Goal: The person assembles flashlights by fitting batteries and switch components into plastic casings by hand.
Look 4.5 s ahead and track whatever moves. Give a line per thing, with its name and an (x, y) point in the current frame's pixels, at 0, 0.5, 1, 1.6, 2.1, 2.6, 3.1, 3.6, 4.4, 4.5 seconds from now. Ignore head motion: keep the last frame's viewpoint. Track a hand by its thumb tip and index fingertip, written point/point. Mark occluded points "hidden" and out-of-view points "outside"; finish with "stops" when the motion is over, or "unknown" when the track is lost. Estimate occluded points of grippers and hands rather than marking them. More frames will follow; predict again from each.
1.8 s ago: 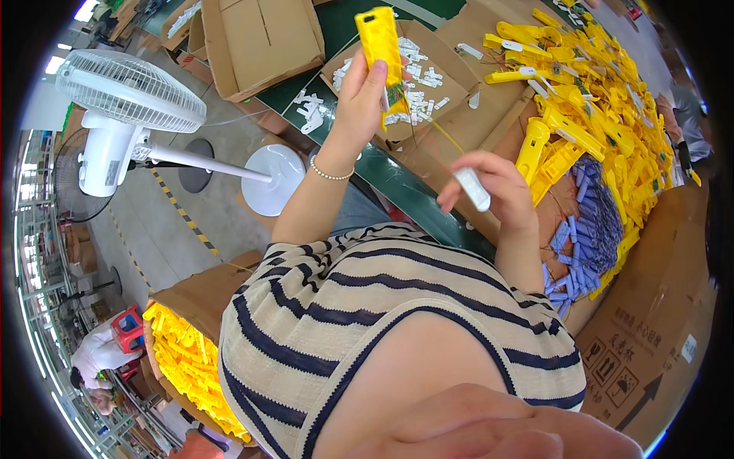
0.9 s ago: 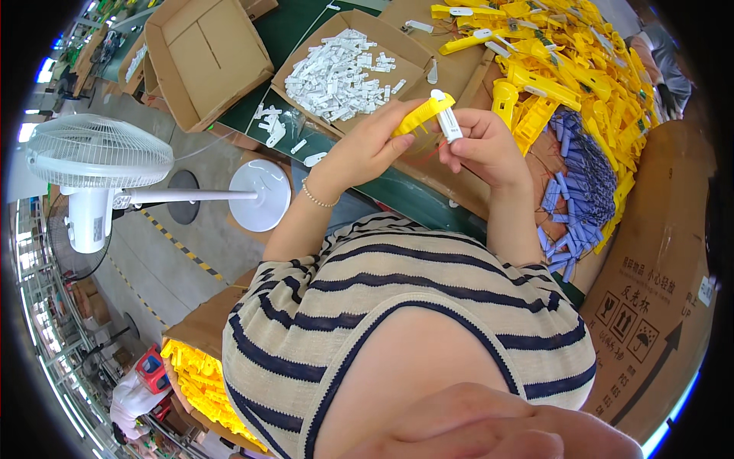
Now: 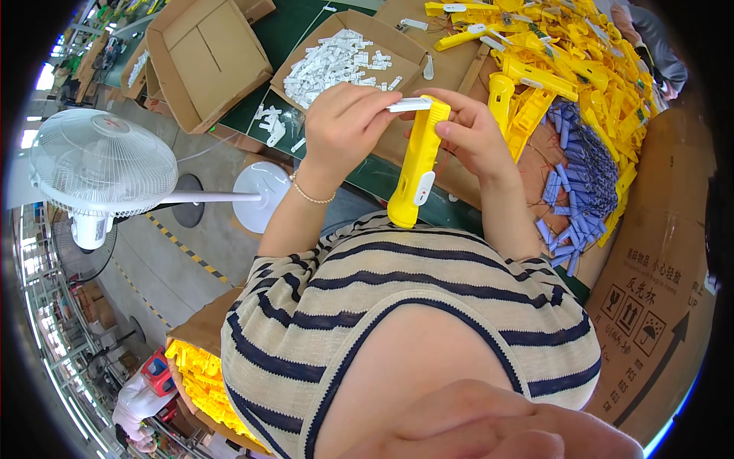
yellow flashlight casing: (417, 163) (416, 166) (404, 95) (400, 100) (401, 109) (411, 112) (411, 104) (405, 100) (325, 146) (313, 146)
blue cylindrical battery: hidden hidden hidden hidden hidden (499, 115) (426, 110) (417, 108) (325, 136) (310, 134)
left hand: (391, 110)/(395, 96) (422, 138)/(424, 79) (402, 113)/(412, 94) (409, 119)/(407, 88) (406, 127)/(410, 98) (414, 133)/(419, 106) (423, 135)/(413, 94) (412, 133)/(401, 91) (335, 153)/(335, 135) (320, 151)/(319, 135)
right hand: (436, 126)/(416, 95) (438, 116)/(410, 93) (423, 112)/(423, 102) (412, 137)/(417, 136) (558, 137)/(565, 141) (492, 123)/(494, 108) (417, 121)/(427, 114) (417, 110)/(417, 110) (350, 109)/(343, 102) (353, 77)/(349, 71)

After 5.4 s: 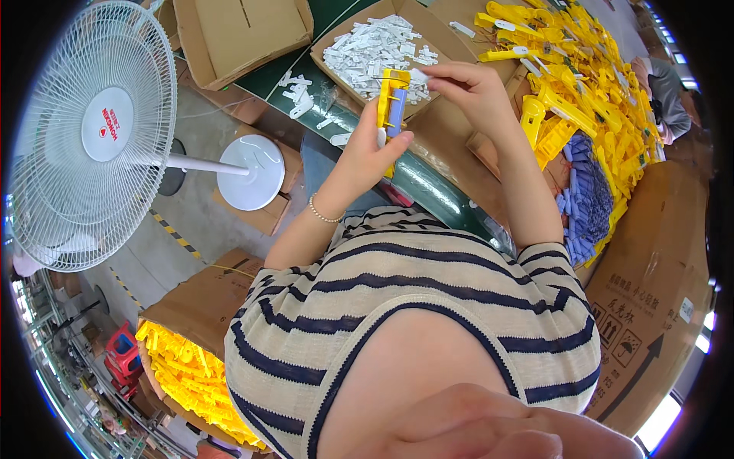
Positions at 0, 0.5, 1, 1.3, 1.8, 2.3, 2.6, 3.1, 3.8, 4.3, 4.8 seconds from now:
yellow flashlight casing: (390, 118) (420, 139) (429, 135) (429, 132) (428, 139) (436, 44) outside outside stops
yellow flashlight casing: (509, 28) (509, 28) (509, 28) (509, 28) (509, 28) (509, 28) (509, 28) (509, 28) (531, 15) (535, 25) (422, 29)
blue cylindrical battery: (396, 112) (428, 132) (435, 128) (435, 126) (435, 131) (433, 59) outside outside outside outside hidden
white wired light module: hidden hidden hidden hidden hidden hidden hidden hidden hidden (474, 115) (489, 142)
small white plastic switch piece: (419, 77) (435, 93) (442, 90) (441, 91) (440, 94) (458, 88) (439, 30) hidden hidden hidden hidden
left hand: (405, 135)/(393, 98) (429, 162)/(430, 122) (436, 157)/(436, 118) (438, 154)/(432, 115) (438, 164)/(437, 124) (428, 76)/(435, 65) (445, 10)/(439, 15) outside (519, 21)/(516, 15) (519, 33)/(521, 19) (411, 29)/(422, 7)
right hand: (434, 83)/(428, 73) (446, 96)/(448, 90) (454, 97)/(453, 92) unknown

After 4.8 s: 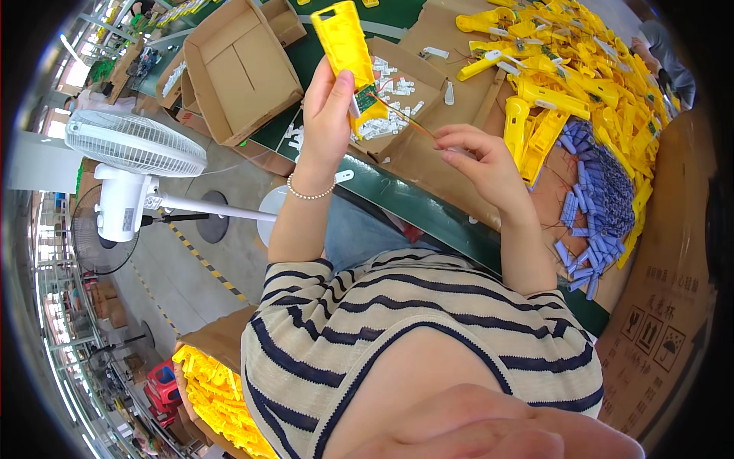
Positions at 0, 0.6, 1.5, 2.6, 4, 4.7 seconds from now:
yellow flashlight casing: (350, 67) (361, 114) (354, 131) (419, 152) (444, 180) (460, 177)
white wired light module: (453, 149) (484, 171) (480, 182) (515, 185) (468, 150) (456, 135)
left hand: (342, 70)/(354, 47) (354, 116)/(356, 90) (345, 134)/(342, 103) (415, 159)/(428, 145) (437, 184)/(451, 168) (451, 187)/(442, 139)
right hand: (445, 155)/(437, 144) (461, 178)/(471, 155) (470, 193)/(467, 168) (494, 193)/(510, 167) (479, 163)/(479, 151) (465, 170)/(473, 134)

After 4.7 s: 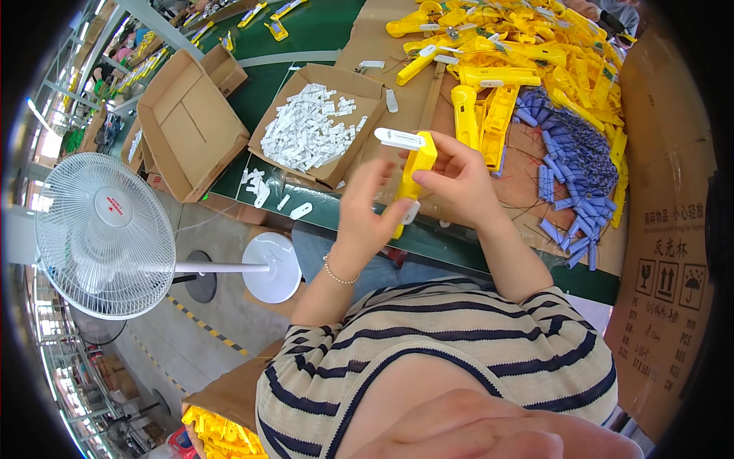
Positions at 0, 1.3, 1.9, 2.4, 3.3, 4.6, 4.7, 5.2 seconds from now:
yellow flashlight casing: (413, 181) (397, 163) (384, 159) (387, 164) (399, 178) (355, 197) (337, 205) (293, 227)
blue cylindrical battery: hidden hidden hidden hidden (417, 184) (351, 183) (333, 193) (285, 214)
left hand: (407, 195)/(384, 147) (403, 180)/(403, 151) (387, 174)/(384, 148) (393, 181)/(387, 154) (418, 199)/(410, 160) (378, 191)/(380, 173) (360, 201)/(361, 184) (312, 218)/(315, 205)
right hand: (416, 173)/(417, 134) (414, 168)/(417, 158) (401, 191)/(410, 193) (443, 182)/(442, 178) (423, 179)/(427, 167) (371, 174)/(369, 172) (357, 142)/(358, 147) (343, 131)/(339, 123)

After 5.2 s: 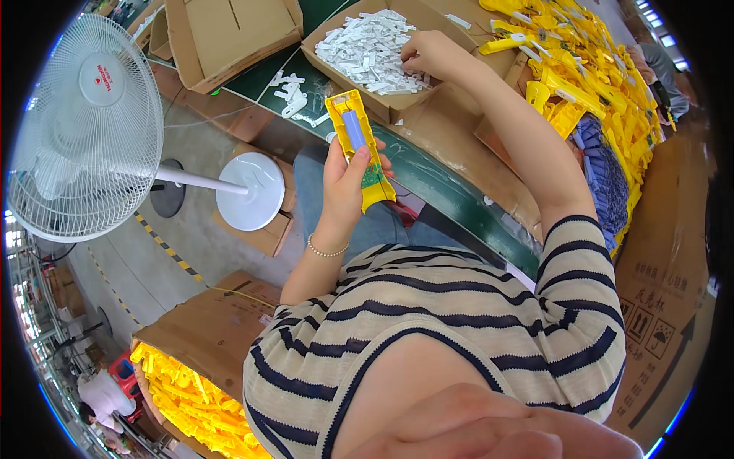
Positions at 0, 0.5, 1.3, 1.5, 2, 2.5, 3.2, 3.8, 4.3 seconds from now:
yellow flashlight casing: (360, 149) (408, 131) (445, 140) (450, 146) (453, 162) (485, 81) outside outside outside
yellow flashlight casing: (534, 103) (534, 103) (534, 103) (534, 103) (534, 103) (534, 103) (534, 103) (534, 103) (530, 136)
blue cylindrical battery: (354, 131) (411, 122) (448, 126) (455, 131) (463, 146) (483, 96) outside outside outside
small white plastic switch piece: hidden (451, 89) (453, 89) (449, 98) (460, 114) (472, 141) hidden hidden hidden
left hand: (363, 146)/(365, 133) (415, 143)/(411, 123) (448, 142)/(444, 128) (455, 149)/(450, 133) (453, 162)/(456, 149) (477, 117)/(475, 102) outside (501, 48)/(519, 55) (502, 111)/(534, 110)
right hand: (407, 69)/(405, 60) (452, 101)/(441, 87) (469, 98)/(464, 94) (461, 106)/(459, 104) (465, 113)/(469, 105) (470, 157)/(479, 146) (526, 149)/(531, 132) (500, 168)/(506, 160) (500, 190)/(503, 186)

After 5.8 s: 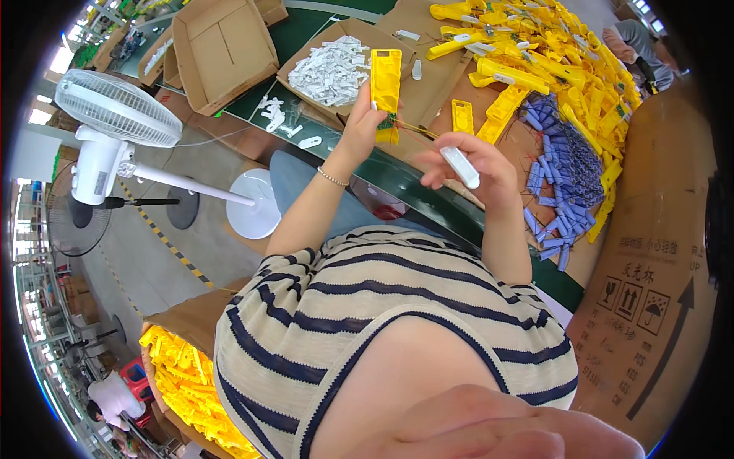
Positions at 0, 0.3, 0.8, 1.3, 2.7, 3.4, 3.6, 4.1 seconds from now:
yellow flashlight casing: (385, 94) (395, 108) (412, 106) (418, 106) (401, 74) (411, 91) (425, 98) (420, 102)
blue cylindrical battery: hidden hidden hidden hidden hidden (533, 175) (533, 182) (502, 119)
white wired light module: (460, 168) (441, 110) (421, 75) (423, 76) hidden hidden hidden hidden
left hand: (382, 113)/(387, 79) (391, 128)/(400, 95) (404, 139)/(414, 100) (418, 129)/(418, 92) (406, 94)/(405, 75) (410, 108)/(416, 90) (424, 114)/(425, 82) (421, 125)/(421, 84)
right hand: (462, 167)/(431, 137) (448, 122)/(430, 134) (438, 83)/(428, 102) (429, 100)/(429, 79) (420, 94)/(421, 91) (529, 162)/(535, 165) (532, 183)/(537, 186) (496, 124)/(501, 113)

